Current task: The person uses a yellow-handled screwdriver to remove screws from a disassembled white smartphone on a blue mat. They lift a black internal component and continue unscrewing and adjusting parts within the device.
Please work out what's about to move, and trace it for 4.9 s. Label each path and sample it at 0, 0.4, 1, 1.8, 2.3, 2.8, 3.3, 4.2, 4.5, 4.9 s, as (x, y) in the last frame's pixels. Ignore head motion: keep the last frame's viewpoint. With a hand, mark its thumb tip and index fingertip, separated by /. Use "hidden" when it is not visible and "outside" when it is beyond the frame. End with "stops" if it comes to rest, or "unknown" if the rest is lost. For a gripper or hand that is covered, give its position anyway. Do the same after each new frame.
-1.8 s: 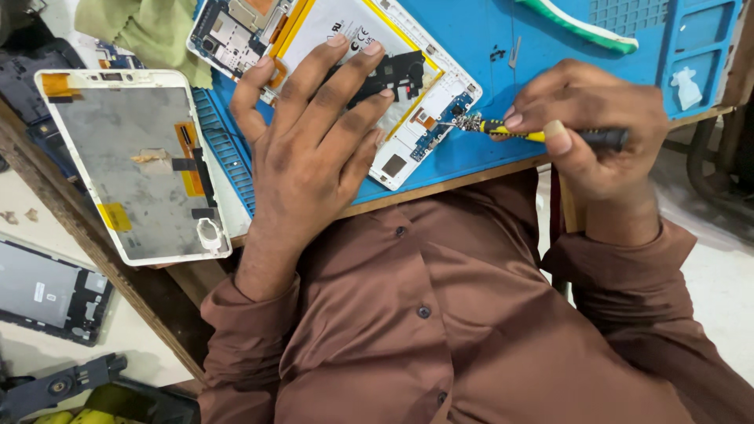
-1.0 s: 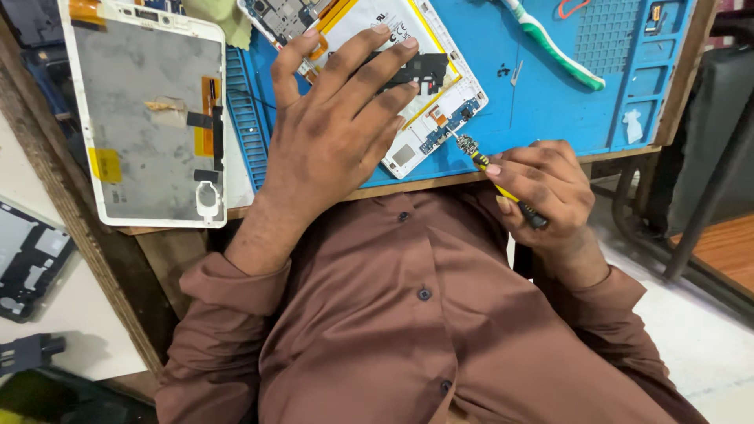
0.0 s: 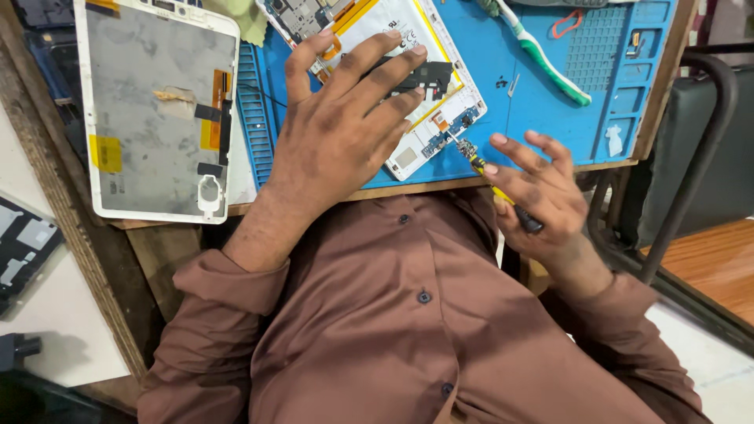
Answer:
yellow and black screwdriver: (495, 185) (487, 189) (476, 182) (528, 172) (533, 173) (554, 177) (569, 138) (563, 121) (565, 117) (558, 114)
opened white phone body with battery: (375, 57) (375, 57) (375, 57) (366, 24) (376, 34) (371, 13) stops
left hand: (401, 124)/(409, 104) (406, 119)/(411, 106) (411, 122)/(423, 93) (445, 128)/(454, 115) (452, 142)/(461, 126) (444, 131)/(447, 127) (447, 138)/(445, 132) (443, 142)/(440, 138) (448, 135)/(444, 133) (446, 131)/(452, 114)
right hand: (497, 187)/(491, 168) (482, 195)/(482, 174) (470, 194)/(473, 179) (521, 183)/(529, 157) (525, 181)/(538, 153) (541, 186)/(560, 154) (558, 143)/(571, 94) (560, 130)/(565, 85) (565, 125)/(567, 79) (551, 128)/(557, 81)

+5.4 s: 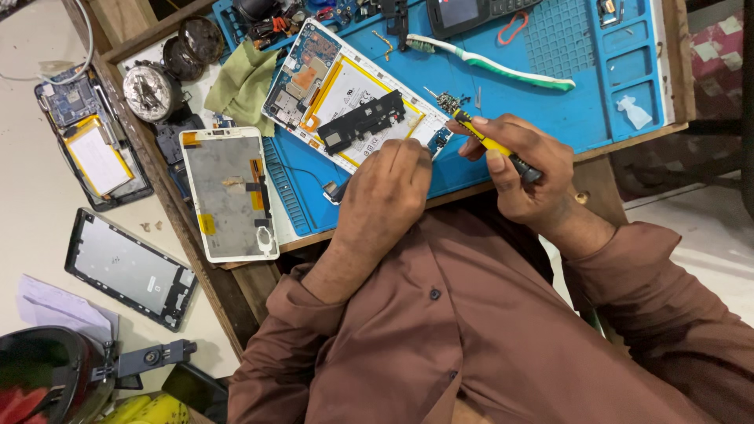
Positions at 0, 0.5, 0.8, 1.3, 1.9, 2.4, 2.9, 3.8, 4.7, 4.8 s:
yellow and black screwdriver: (487, 140) (488, 135) (489, 137) (489, 134) (488, 134) (491, 135) (487, 138) (487, 138) (526, 134) (522, 135)
left hand: (417, 173)/(419, 154) (412, 155)/(406, 148) (397, 147)/(390, 143) (401, 149)/(393, 143) (412, 149)/(400, 138) (407, 147)/(394, 128) (409, 146)/(397, 127) (416, 171)/(412, 139) (408, 171)/(412, 142) (409, 170)/(414, 141)
right hand: (487, 153)/(475, 117) (490, 147)/(477, 113) (493, 146)/(480, 115) (494, 146)/(481, 113) (493, 146)/(480, 112) (494, 148)/(482, 112) (491, 152)/(479, 116) (487, 148)/(474, 115) (536, 126)/(522, 127) (530, 125)/(517, 128)

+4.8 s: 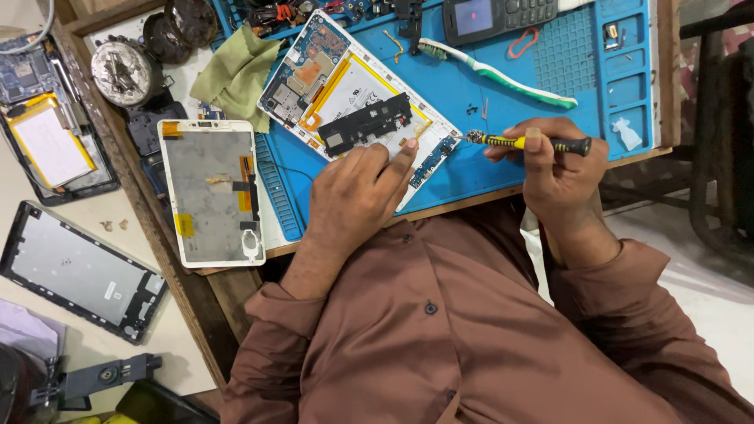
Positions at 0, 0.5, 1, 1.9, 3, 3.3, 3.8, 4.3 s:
yellow and black screwdriver: (523, 143) (524, 142) (523, 136) (530, 144) (470, 222) (468, 219) (456, 219) (420, 232)
right hand: (533, 133)/(516, 135) (529, 130)/(518, 131) (530, 122)/(513, 127) (545, 135)/(526, 135) (469, 222)/(459, 208) (463, 219)/(455, 203) (452, 216)/(445, 206) (423, 245)/(406, 224)

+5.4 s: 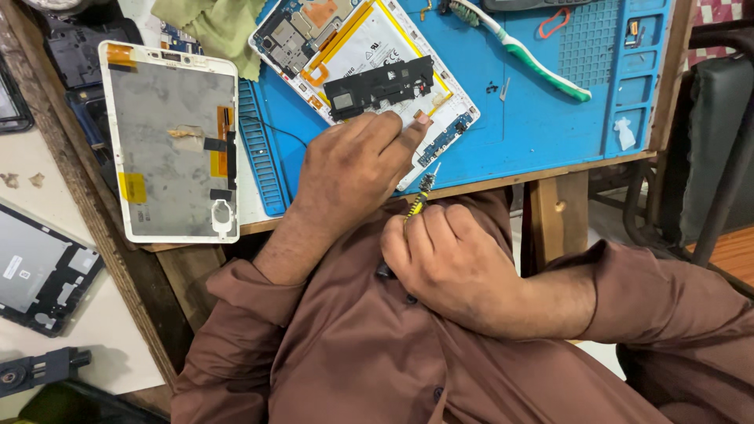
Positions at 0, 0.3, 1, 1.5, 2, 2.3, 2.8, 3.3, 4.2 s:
yellow and black screwdriver: (410, 219) (404, 222) (405, 218) (400, 223) (401, 221) (401, 222) (402, 222) (405, 222) (521, 213)
left hand: (410, 141)/(423, 118) (410, 140)/(421, 122) (410, 141)/(416, 126) (410, 140)/(417, 125) (404, 147)/(419, 116) (409, 147)/(418, 110) (412, 147)/(416, 123) (412, 143)/(412, 131) (414, 143)/(412, 130)
right hand: (413, 244)/(410, 216) (409, 249)/(405, 220) (408, 244)/(406, 218) (400, 248)/(400, 224) (402, 248)/(400, 219) (399, 248)/(398, 220) (403, 248)/(403, 221) (408, 255)/(401, 224) (521, 233)/(512, 181)

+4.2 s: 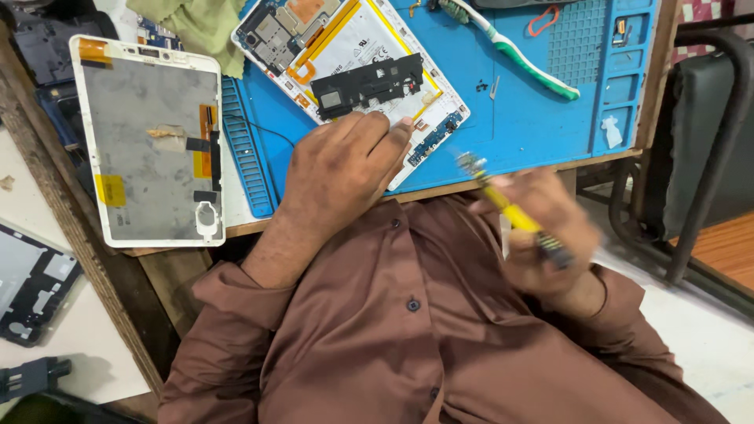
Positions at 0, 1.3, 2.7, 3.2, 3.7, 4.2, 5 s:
yellow and black screwdriver: (514, 212) (550, 113) (551, 100) (549, 114) (541, 114) (534, 87) (544, 96)
left hand: (405, 142)/(403, 129) (418, 146)/(416, 121) (416, 154)/(413, 129) (415, 161)/(409, 142) stops
right hand: (514, 232)/(504, 181) (566, 103)/(534, 111) (572, 79)/(538, 95) (573, 92)/(538, 104) (549, 90)/(523, 107) (535, 46)/(514, 92) (570, 62)/(528, 98)

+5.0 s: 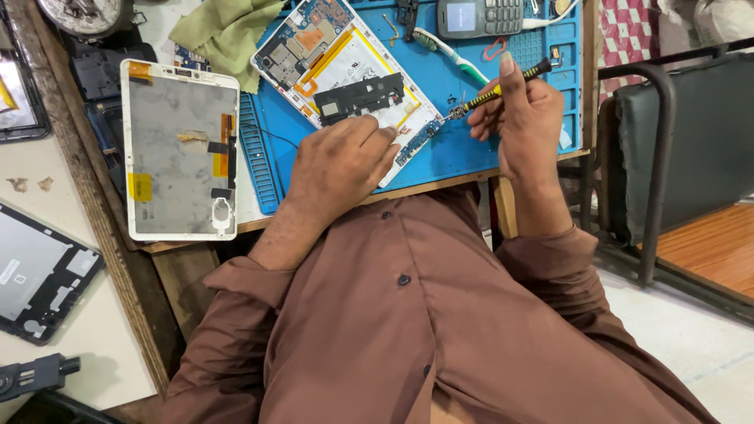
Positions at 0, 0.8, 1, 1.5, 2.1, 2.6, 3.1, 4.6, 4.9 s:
yellow and black screwdriver: (496, 92) (497, 90) (500, 90) (506, 90) (515, 104) (469, 154) (461, 158) (462, 150) (463, 149)
opened white phone body with battery: (346, 87) (346, 87) (346, 87) (343, 75) (340, 74) (320, 74) stops
small blue circuit board: (418, 141) (418, 141) (414, 130) (413, 128) (402, 131) (397, 118) stops
left hand: (398, 149)/(389, 136) (414, 152)/(402, 124) (422, 145)/(410, 117) (435, 136)/(425, 108) (431, 130)/(417, 113) (403, 123)/(392, 110) stops
right hand: (511, 62)/(484, 96) (514, 68)/(481, 92) (519, 69)/(483, 97) (522, 68)/(484, 95) (535, 87)/(501, 97) (472, 148)/(452, 146) (461, 150)/(448, 146) (468, 143)/(448, 143) (468, 141)/(448, 142)

